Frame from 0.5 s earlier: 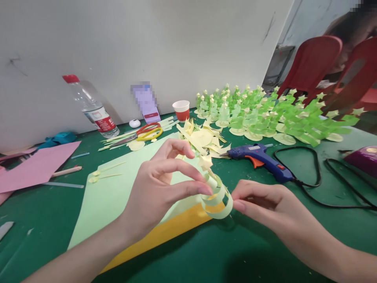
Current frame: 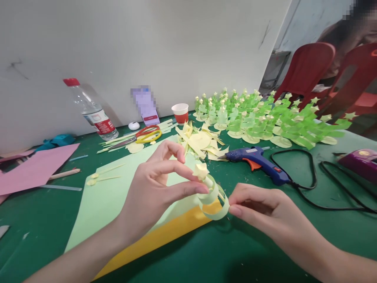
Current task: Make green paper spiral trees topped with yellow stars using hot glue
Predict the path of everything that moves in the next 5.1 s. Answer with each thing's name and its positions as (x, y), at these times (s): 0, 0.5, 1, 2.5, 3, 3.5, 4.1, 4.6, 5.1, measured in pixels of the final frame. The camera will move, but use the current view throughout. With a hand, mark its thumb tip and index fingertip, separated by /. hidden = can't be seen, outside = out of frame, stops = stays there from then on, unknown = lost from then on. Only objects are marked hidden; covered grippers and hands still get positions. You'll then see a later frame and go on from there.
green paper spiral tree with yellow star: (211, 194) (213, 195) (215, 194) (213, 192) (217, 181) (220, 185) (218, 189) (220, 186) (224, 177)
left hand: (208, 183)/(200, 191) (205, 181)/(197, 190) (204, 179)/(198, 188) (203, 178)/(202, 177) (207, 179)/(202, 158) (219, 197)/(218, 198) (224, 202)/(215, 197) (210, 182)/(210, 181) (197, 175)/(204, 186)
right hand: (224, 206)/(228, 220) (226, 207)/(230, 222) (228, 204)/(233, 221) (224, 213)/(226, 225) (225, 203)/(229, 214) (222, 201)/(228, 214) (220, 216)/(232, 226) (222, 208)/(228, 224) (226, 204)/(235, 221)

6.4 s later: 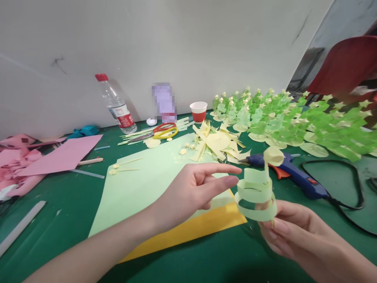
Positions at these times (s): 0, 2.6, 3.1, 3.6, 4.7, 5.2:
green paper spiral tree with yellow star: (258, 190) hidden hidden (329, 140) (270, 160) (262, 164)
left hand: (242, 180)/(246, 175) (213, 162)/(216, 192) (203, 154)/(208, 164) (184, 147)/(192, 145) (203, 146)/(203, 132) (195, 130)/(200, 119)

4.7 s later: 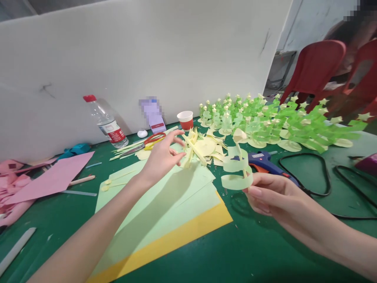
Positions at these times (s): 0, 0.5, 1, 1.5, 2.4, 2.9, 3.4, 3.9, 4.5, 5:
green paper spiral tree with yellow star: (237, 164) (233, 167) (229, 194) (229, 195) (223, 196) (217, 195) (216, 193) (215, 190) (213, 151) (216, 150)
pile of yellow paper scraps: (203, 148) (203, 148) (203, 148) (203, 148) (203, 148) (203, 148) (203, 148) (203, 148) (203, 140) (203, 140)
left hand: (188, 154)/(188, 141) (176, 142)/(181, 131) (225, 194)/(227, 186) (235, 207)/(223, 211) (231, 206)/(220, 212) (227, 202)/(218, 205) (226, 201)/(218, 207) (225, 198)/(217, 203) (217, 152)/(210, 154) (220, 151)/(215, 155)
right hand: (245, 189)/(256, 206) (239, 189)/(251, 205) (232, 205)/(235, 215) (224, 216)/(233, 225) (223, 222)/(229, 230) (265, 175)/(285, 175) (265, 170)/(277, 166) (259, 169)/(267, 173) (261, 169)/(264, 171) (261, 166)/(264, 169)

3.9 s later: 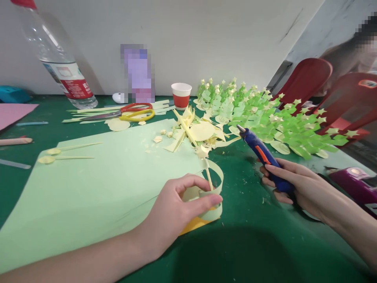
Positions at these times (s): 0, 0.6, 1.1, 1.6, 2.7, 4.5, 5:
green paper spiral tree with yellow star: (211, 184) (214, 137) (218, 136) (203, 128) (202, 189) stops
blue hot glue gun: (264, 155) (265, 154) (266, 152) (273, 149) (277, 160) hidden hidden
pile of yellow paper scraps: (199, 132) (200, 122) (199, 122) (198, 123) (186, 122) stops
left hand: (224, 196)/(211, 200) (219, 139)/(210, 140) (222, 139)/(215, 142) (209, 126)/(203, 126) (212, 195)/(197, 203) (208, 215)/(199, 212) (211, 211)/(198, 212)
right hand: (260, 166)/(263, 171) (258, 166)/(260, 169) (259, 163)/(261, 167) (266, 160)/(265, 166) (257, 196)/(265, 175) unknown

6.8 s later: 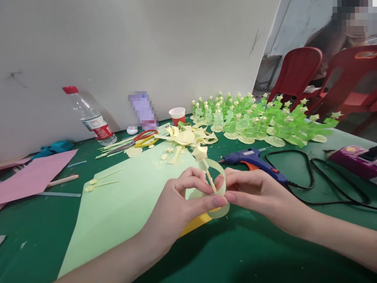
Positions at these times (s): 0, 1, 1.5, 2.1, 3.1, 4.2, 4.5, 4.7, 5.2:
green paper spiral tree with yellow star: (213, 185) (213, 186) (212, 184) (211, 177) (210, 180) (226, 161) (224, 165) (220, 169) (223, 182)
left hand: (228, 197)/(211, 206) (212, 204)/(202, 205) (204, 197)/(197, 195) (213, 187)/(205, 179) (212, 180)/(203, 192) (213, 180)/(208, 179) (220, 190)/(219, 189) (218, 188)/(223, 187) (222, 195)/(222, 202)
right hand: (220, 198)/(219, 202) (217, 207)/(218, 211) (219, 206)/(223, 210) (217, 204)/(220, 209) (213, 210)/(219, 216) (224, 183)/(227, 188) (220, 184)/(222, 189) (217, 192)/(219, 198) (238, 173)/(236, 168)

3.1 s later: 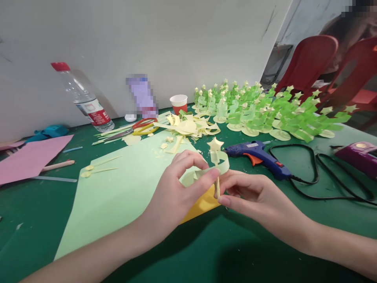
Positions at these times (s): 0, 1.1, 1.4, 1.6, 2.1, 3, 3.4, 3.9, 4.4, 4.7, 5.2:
green paper spiral tree with yellow star: (213, 169) (231, 150) (228, 154) (224, 158) (227, 172) (231, 169) (228, 171) (225, 166) (228, 166) (230, 176) (228, 185)
left hand: (216, 169)/(204, 182) (216, 169)/(209, 169) (223, 180)/(222, 179) (221, 178)/(227, 178) (224, 185)/(224, 193) (228, 190)/(219, 193) (157, 120)/(164, 120) (145, 105)/(140, 90) (162, 125)/(165, 121) (213, 196)/(222, 186) (230, 204)/(230, 226)
right hand: (215, 200)/(221, 206) (229, 173)/(231, 178) (224, 174)/(225, 179) (220, 182)/(221, 188) (244, 163)/(242, 158) (243, 157)/(242, 160) (236, 159)/(240, 169) (233, 162)/(238, 168) (236, 158)/(241, 167) (231, 165)/(245, 172) (231, 169)/(240, 178)

